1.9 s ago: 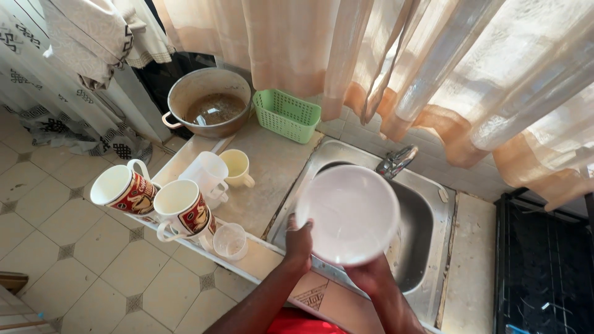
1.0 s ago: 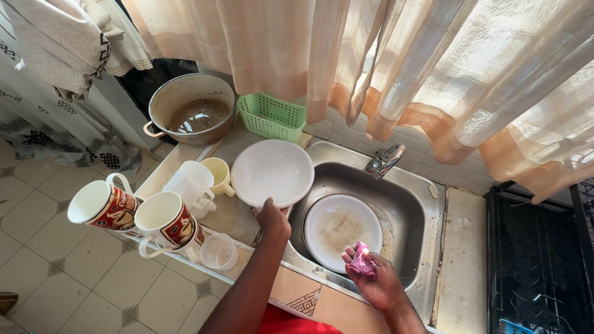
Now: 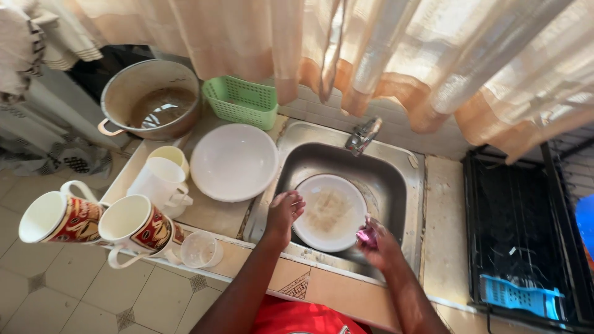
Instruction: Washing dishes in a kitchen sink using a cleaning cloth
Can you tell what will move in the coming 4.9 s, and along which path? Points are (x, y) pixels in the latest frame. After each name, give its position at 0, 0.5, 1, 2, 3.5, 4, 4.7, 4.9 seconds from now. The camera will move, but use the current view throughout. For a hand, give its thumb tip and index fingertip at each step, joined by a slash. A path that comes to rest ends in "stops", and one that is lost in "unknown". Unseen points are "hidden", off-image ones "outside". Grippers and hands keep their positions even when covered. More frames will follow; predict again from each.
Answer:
white plate: (329, 212) (329, 211) (331, 211) (338, 194) (347, 208) stops
pink cleaning cloth: (368, 236) (367, 218) (368, 218) (380, 206) (403, 211) (390, 207) (377, 197) (344, 211)
left hand: (295, 195)/(296, 191) (309, 198)/(296, 192) (298, 201)/(296, 189) (297, 190)/(300, 177) (319, 203)/(320, 194) (315, 220)/(315, 207) (317, 220)/(318, 206) (316, 219)/(314, 202)
right hand: (369, 217)/(367, 222) (358, 226)/(367, 218) (359, 225)/(364, 224) (366, 206)/(372, 206) (402, 206)/(403, 211) (384, 208)/(390, 206) (368, 200)/(376, 192) (342, 225)/(350, 214)

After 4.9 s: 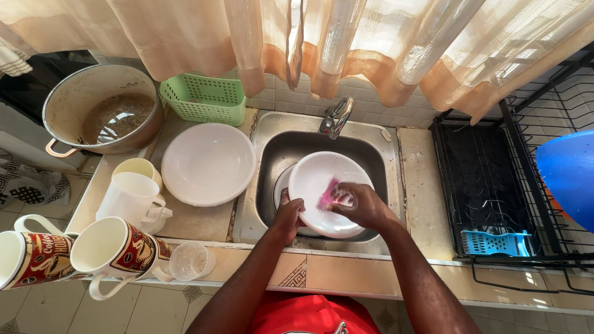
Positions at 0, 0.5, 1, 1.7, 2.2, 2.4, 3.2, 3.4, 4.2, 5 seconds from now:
white plate: (331, 195) (330, 184) (345, 195) (340, 194) (348, 202) (351, 205) (353, 206) (355, 207) (348, 200) (352, 212)
pink cleaning cloth: (329, 196) (316, 206) (314, 196) (335, 212) (306, 190) (328, 174) (316, 204) (322, 188) (314, 190) (337, 180)
left hand: (303, 208)/(298, 192) (309, 209)/(298, 181) (314, 215)/(312, 187) (309, 212)/(309, 190) (311, 218)/(313, 192) (315, 220)/(317, 192) (315, 224)/(320, 193) (317, 226)/(322, 195) (311, 220)/(313, 191) (315, 227)/(319, 195)
right hand: (330, 210)/(336, 197) (313, 217)/(313, 208) (317, 206)/(313, 196) (334, 224)/(326, 216) (313, 201)/(304, 192) (330, 184)/(322, 176) (322, 209)/(317, 208) (327, 192)/(322, 189) (313, 199)/(314, 189) (346, 189)/(341, 194)

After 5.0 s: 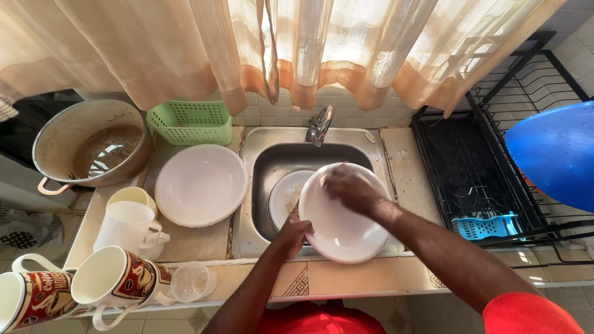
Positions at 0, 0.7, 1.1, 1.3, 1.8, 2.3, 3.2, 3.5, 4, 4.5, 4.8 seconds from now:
white plate: (345, 212) (349, 211) (349, 210) (348, 206) (334, 195) (349, 208) (351, 212) (348, 214) (349, 208) (339, 195) (341, 201)
pink cleaning cloth: (328, 183) (322, 185) (319, 186) (317, 187) (353, 204) (314, 189) (307, 185) (329, 177) (302, 189) (312, 231) (355, 221)
left hand: (311, 231)/(312, 200) (310, 234)/(313, 204) (309, 233)/(311, 203) (311, 230)/(311, 200) (309, 222)/(303, 198) (313, 227)/(313, 201) (315, 228)/(317, 198) (314, 233)/(316, 203) (315, 229)/(313, 198) (309, 218)/(306, 196) (308, 225)/(309, 198)
right hand: (337, 190)/(333, 196) (318, 193)/(319, 202) (313, 204)/(314, 208) (324, 185)/(321, 189) (362, 213)/(355, 208) (316, 196)/(313, 193) (314, 193)/(307, 187) (333, 174)/(325, 173) (304, 198)/(300, 198) (326, 243)/(315, 243) (372, 227)/(350, 226)

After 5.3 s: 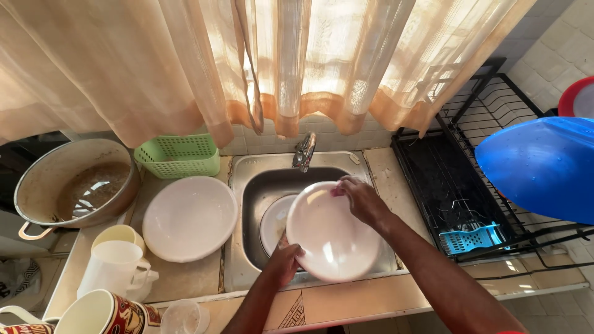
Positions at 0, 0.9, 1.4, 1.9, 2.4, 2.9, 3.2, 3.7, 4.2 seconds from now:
white plate: (333, 231) (329, 228) (331, 228) (336, 231) (328, 224) (323, 221) (324, 222) (318, 220) (316, 217)
pink cleaning cloth: (337, 191) (352, 198) (295, 229) (324, 193) (346, 219) (305, 248) (332, 198) (303, 246) (344, 190)
left hand: (299, 255)/(298, 222) (298, 250)/(293, 220) (302, 253)/(299, 223) (303, 254)/(304, 225) (299, 248)/(296, 220) (294, 250)/(291, 216) (294, 249)/(295, 220) (291, 250)/(287, 217) (291, 244)/(287, 220)
right hand: (346, 190)/(334, 194) (356, 203)/(348, 199) (301, 229)/(294, 232) (338, 194)/(321, 194) (347, 209)/(344, 224) (312, 246)/(314, 251) (333, 197)/(333, 196) (303, 247)/(313, 249) (354, 202)/(342, 191)

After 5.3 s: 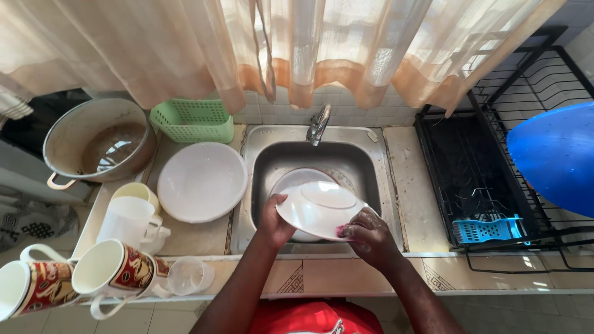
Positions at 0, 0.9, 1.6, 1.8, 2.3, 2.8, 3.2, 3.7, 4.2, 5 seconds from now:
white plate: (323, 211) (311, 195) (290, 209) (283, 203) (281, 203) (306, 202) (317, 205) (314, 206) (307, 193) (294, 195)
pink cleaning cloth: (343, 230) (290, 183) (316, 201) (323, 197) (319, 191) (290, 184) (307, 156) (298, 162) (272, 191) (332, 182)
left hand: (288, 193)/(303, 184) (283, 191)/(297, 187) (271, 208)/(276, 205) (269, 210)/(272, 207) (271, 208)/(272, 203) (303, 224)/(302, 204) (312, 236)/(316, 215) (307, 233)/(310, 211) (277, 195)/(302, 186) (255, 194)/(280, 182)
right hand: (337, 233)/(340, 236) (300, 200)/(289, 183) (315, 198)/(316, 196) (326, 193)/(328, 190) (311, 194)/(315, 189) (303, 190)/(290, 179) (304, 164)/(303, 152) (296, 180)/(300, 160) (279, 209)/(270, 190) (333, 196)/(331, 176)

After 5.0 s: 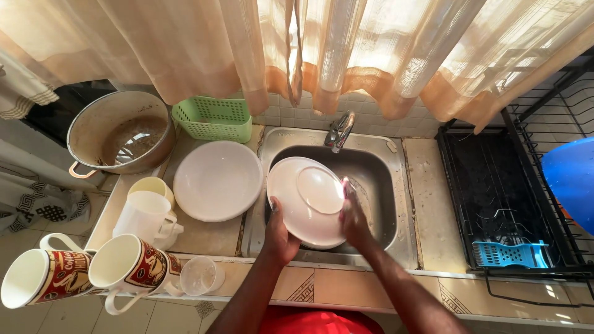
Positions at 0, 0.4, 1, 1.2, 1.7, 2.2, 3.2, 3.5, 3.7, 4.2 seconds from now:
white plate: (308, 201) (321, 201) (323, 207) (328, 211) (331, 215) (307, 199) (321, 208) (324, 206) (327, 209) (325, 212)
pink cleaning cloth: (346, 190) hidden hidden hidden (312, 196) (318, 194) (330, 190) (310, 219) (310, 226) (327, 226)
left hand: (269, 197)/(295, 186) (303, 215)/(312, 214) (292, 192)/(317, 190) (303, 204)/(324, 199) (304, 217)/(315, 212) (267, 195)/(286, 187) (292, 211)/(311, 207) (291, 208)/(313, 201) (290, 211)/(311, 203) (287, 209)/(306, 201)
right hand: (347, 205)/(346, 185) (303, 211)/(309, 184) (298, 216)/(290, 191) (310, 198)/(306, 174) (310, 185)/(317, 162) (341, 218)/(346, 190) (334, 179)/(343, 161) (306, 211)/(311, 179) (304, 220)/(310, 186) (329, 231)/(330, 223)

